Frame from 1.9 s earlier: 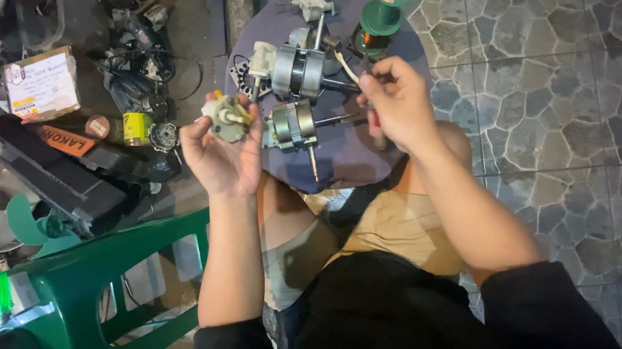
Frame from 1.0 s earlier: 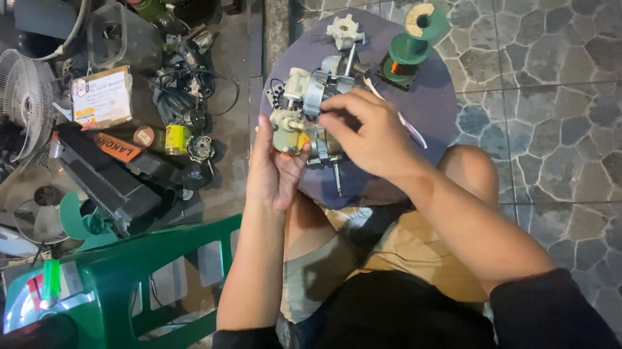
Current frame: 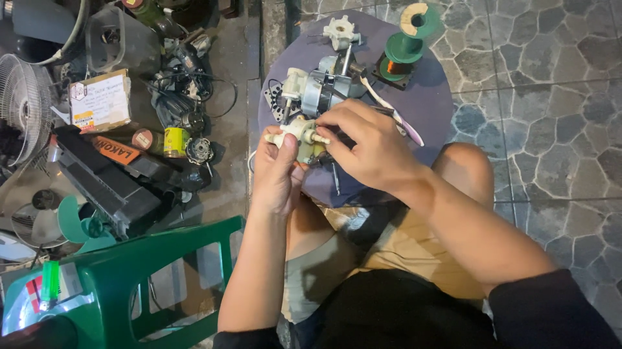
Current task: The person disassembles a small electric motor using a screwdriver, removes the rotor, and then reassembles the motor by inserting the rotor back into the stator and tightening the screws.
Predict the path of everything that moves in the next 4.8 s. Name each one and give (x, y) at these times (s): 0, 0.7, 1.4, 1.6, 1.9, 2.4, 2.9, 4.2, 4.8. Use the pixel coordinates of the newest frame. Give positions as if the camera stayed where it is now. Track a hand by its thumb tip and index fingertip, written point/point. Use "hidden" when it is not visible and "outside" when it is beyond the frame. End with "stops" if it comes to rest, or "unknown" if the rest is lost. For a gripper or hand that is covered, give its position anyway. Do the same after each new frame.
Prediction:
cream plastic fan gearbox: (299, 139) (289, 134) (288, 135) (290, 130) (300, 128) (276, 124) (275, 125) (262, 121) (248, 123)
red-handled screwdriver: (372, 115) (372, 115) (372, 115) (372, 115) (373, 114) (374, 113) (375, 115) (352, 161) (341, 164)
left hand: (286, 134)/(286, 136) (265, 128)/(271, 129) (275, 137)/(274, 129) (285, 140)/(277, 129) (297, 140)/(286, 128) (243, 119)/(273, 115) (244, 116)/(278, 109) (231, 103)/(258, 107) (217, 109)/(234, 114)
right hand: (319, 128)/(316, 125) (371, 158)/(366, 155) (364, 163)/(357, 160) (361, 142)/(359, 139) (330, 137)/(326, 135) (387, 125)/(395, 121) (376, 127)/(384, 115) (367, 172)/(364, 164) (351, 177)/(347, 158)

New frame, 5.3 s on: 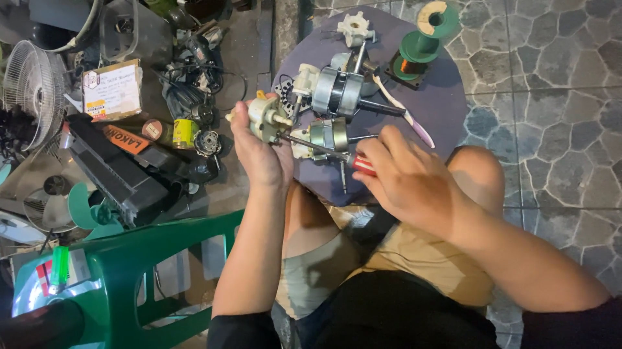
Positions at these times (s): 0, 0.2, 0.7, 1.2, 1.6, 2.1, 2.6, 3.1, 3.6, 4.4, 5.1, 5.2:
cream plastic fan gearbox: (265, 118) (271, 121) (277, 128) (276, 126) (278, 128) (279, 130) (280, 121) (297, 112) (280, 111) (289, 142) (313, 135) (311, 134)
red-handled screwdriver: (358, 163) (342, 153) (336, 149) (331, 146) (328, 152) (332, 153) (338, 140) (374, 128) (411, 152) hidden hidden hidden
left hand: (232, 106)/(254, 107) (239, 108)/(257, 109) (251, 121)/(262, 126) (242, 117)/(277, 110) (243, 120)/(270, 116) (251, 127)/(264, 123) (250, 112)/(276, 105) (285, 102)/(294, 98) (308, 119)/(281, 99) (318, 142)/(284, 131) (349, 136)/(313, 114) (344, 133)/(309, 112)
right hand: (359, 172)/(360, 145) (354, 157)/(356, 149) (339, 149)/(355, 157) (328, 150)/(340, 156) (330, 147)/(355, 171) (337, 156)/(342, 160) (332, 151)/(335, 143) (353, 133)/(352, 127) (369, 120)/(367, 111) (374, 88)/(371, 62) (352, 147)/(344, 132) (350, 143)/(342, 137)

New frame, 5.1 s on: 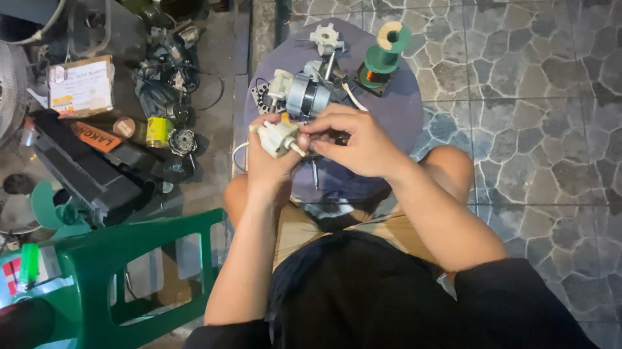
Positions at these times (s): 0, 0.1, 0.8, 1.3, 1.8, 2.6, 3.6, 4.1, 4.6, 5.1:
cream plastic fan gearbox: (278, 136) (276, 135) (276, 133) (252, 129) (260, 140) (266, 152) (278, 162) (281, 162) (287, 152) (289, 152)
left hand: (310, 137)/(278, 117) (305, 134)/(274, 114) (304, 138)/(268, 112) (226, 136)/(255, 123) (228, 144)/(263, 135) (236, 141)/(264, 128) (287, 177)/(278, 145) (291, 176)/(284, 146) (294, 166)/(291, 140) (299, 165)/(295, 144)
right hand: (313, 147)/(305, 133) (311, 143)/(303, 137) (319, 135)/(320, 129) (317, 153)/(319, 145) (310, 156)/(310, 150) (312, 154)/(313, 146) (299, 152)/(299, 148) (301, 147)/(302, 145) (308, 135)/(306, 136) (308, 140)/(305, 139)

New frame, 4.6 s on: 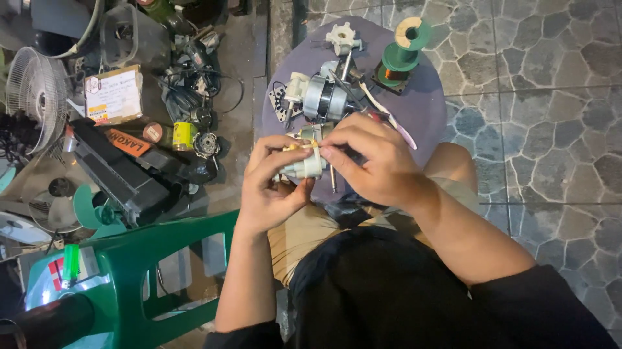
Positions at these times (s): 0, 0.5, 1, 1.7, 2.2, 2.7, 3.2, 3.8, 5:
cream plastic fan gearbox: (305, 163) (308, 163) (307, 164) (302, 162) (303, 164) (283, 152) (247, 139) (265, 140) (277, 145)
left hand: (312, 177)/(309, 151) (317, 175)/(313, 155) (317, 175)/(311, 156) (311, 173)/(305, 155) (310, 176)/(305, 155) (292, 169)/(278, 138) (228, 149)/(222, 127) (267, 156)/(245, 129) (283, 162)/(261, 126)
right hand: (326, 148)/(324, 148) (327, 153)/(323, 151) (332, 149)/(328, 150) (324, 153)/(321, 152) (326, 152)/(322, 151) (341, 120)/(339, 109) (354, 162)/(358, 158) (350, 164)/(347, 158) (310, 152)/(302, 152)

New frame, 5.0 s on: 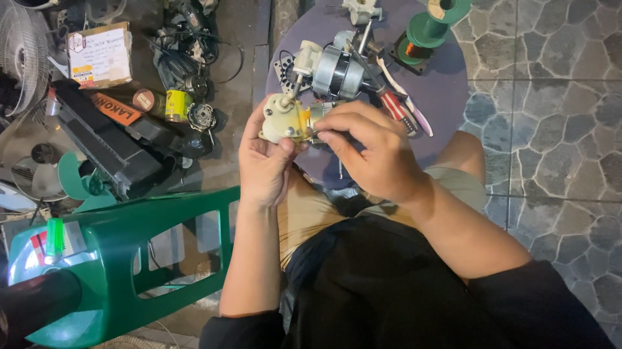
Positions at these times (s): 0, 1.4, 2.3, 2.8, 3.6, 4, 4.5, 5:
cream plastic fan gearbox: (284, 119) (287, 113) (298, 110) (297, 109) (296, 108) (296, 107) (300, 110) (300, 112)
left hand: (290, 138)/(267, 97) (304, 130)/(274, 95) (310, 126)/(292, 89) (309, 120)/(291, 88) (312, 123)/(292, 87) (313, 122)/(292, 86) (314, 126)/(294, 92) (314, 126)/(295, 95)
right hand: (323, 128)/(314, 127) (320, 123)/(313, 124) (327, 124)/(320, 122) (326, 122)/(316, 120) (321, 119)/(325, 119) (326, 124)/(325, 122) (323, 127)/(323, 118) (324, 129)/(321, 119)

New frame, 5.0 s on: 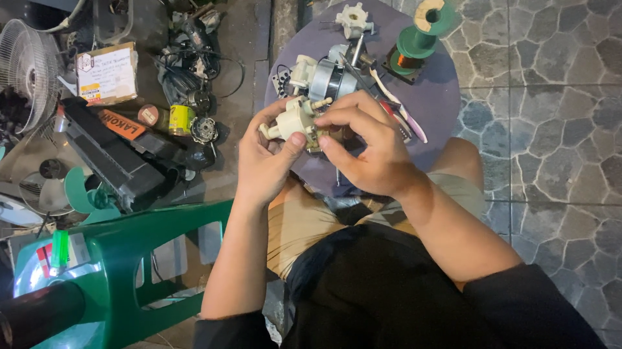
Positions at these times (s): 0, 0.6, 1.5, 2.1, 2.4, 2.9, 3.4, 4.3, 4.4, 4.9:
right hand: (316, 135)/(313, 126) (314, 138)/(319, 130) (320, 135)/(320, 132) (322, 134)/(322, 129) (318, 131)/(320, 125) (320, 132)/(321, 130) (319, 131)/(321, 131) (320, 139)/(325, 137) stops

